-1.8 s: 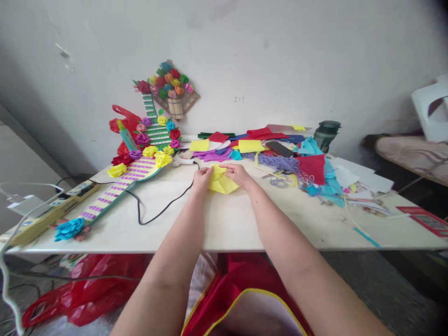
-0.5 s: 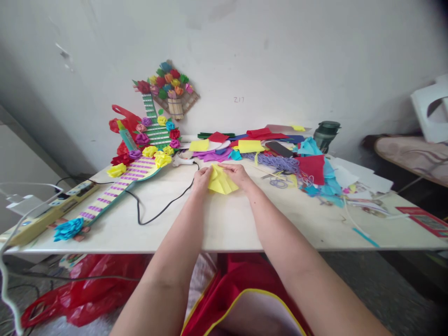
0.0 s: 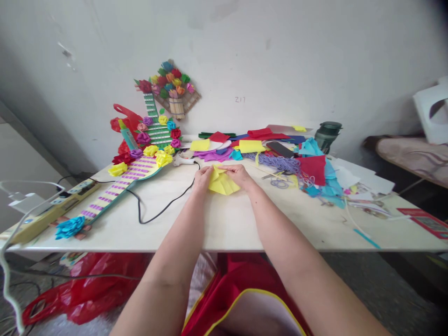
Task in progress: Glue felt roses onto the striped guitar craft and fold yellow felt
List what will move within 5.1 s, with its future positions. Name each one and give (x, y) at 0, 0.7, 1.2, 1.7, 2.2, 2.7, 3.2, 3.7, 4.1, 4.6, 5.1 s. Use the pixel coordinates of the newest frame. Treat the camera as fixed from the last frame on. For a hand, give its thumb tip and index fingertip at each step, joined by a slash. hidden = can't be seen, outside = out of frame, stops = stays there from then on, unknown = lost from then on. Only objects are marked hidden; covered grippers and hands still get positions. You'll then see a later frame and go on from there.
left hand: (213, 167)/(214, 172) (216, 168)/(214, 174) (217, 168)/(215, 174) (218, 168)/(215, 174) (221, 168)/(219, 172) (217, 167)/(215, 172) (221, 171)/(215, 175) (224, 173)/(219, 175) stops
right hand: (226, 172)/(216, 169) (227, 174)/(217, 169) (223, 169)/(224, 173) (227, 164)/(226, 172) (224, 172)/(226, 174) (220, 175)/(225, 176) stops

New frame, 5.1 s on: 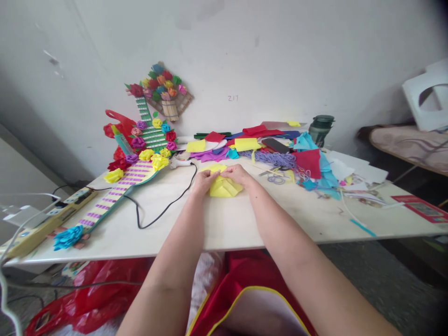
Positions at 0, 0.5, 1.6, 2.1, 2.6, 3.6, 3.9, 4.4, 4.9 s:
yellow felt square: (223, 183) (221, 182) (213, 173) (219, 173) (219, 179) stops
left hand: (220, 173)/(212, 180) (220, 173)/(214, 178) (204, 166)/(203, 169) (214, 171)/(210, 167) (215, 172)/(211, 175) (215, 174)/(213, 173) stops
right hand: (220, 175)/(222, 177) (219, 174)/(222, 176) (218, 169)/(220, 173) (225, 170)/(228, 170) (225, 173)/(227, 173) (228, 172)/(224, 170) (228, 171)/(224, 168) (232, 170)/(226, 170) (227, 168)/(227, 171)

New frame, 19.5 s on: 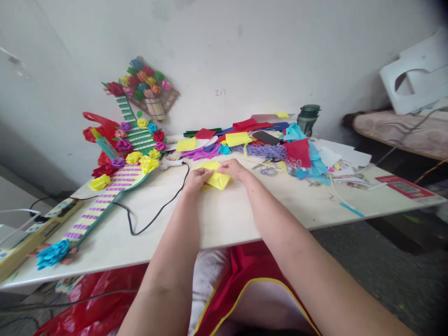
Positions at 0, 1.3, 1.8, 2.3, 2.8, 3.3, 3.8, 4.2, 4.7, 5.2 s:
yellow felt square: (217, 176) (213, 173) (207, 169) (206, 168) (205, 167) (206, 167) (207, 167) (207, 167) (207, 166) (210, 169)
left hand: (214, 173)/(211, 176) (214, 174)/(211, 170) (205, 168)/(202, 166) (205, 169)/(202, 166) (207, 170)/(203, 166) (208, 171)/(205, 167) (211, 171)/(209, 167) (209, 168)/(206, 166) (207, 167)/(204, 166) (213, 173)/(212, 170)
right hand: (217, 171)/(219, 174) (214, 167)/(218, 169) (220, 169)/(211, 163) (214, 173)/(207, 172) (209, 171)/(211, 171) (211, 169)/(216, 171) (212, 170)/(217, 172) (212, 167)/(214, 167) (216, 163)/(218, 164) (214, 168)/(218, 167)

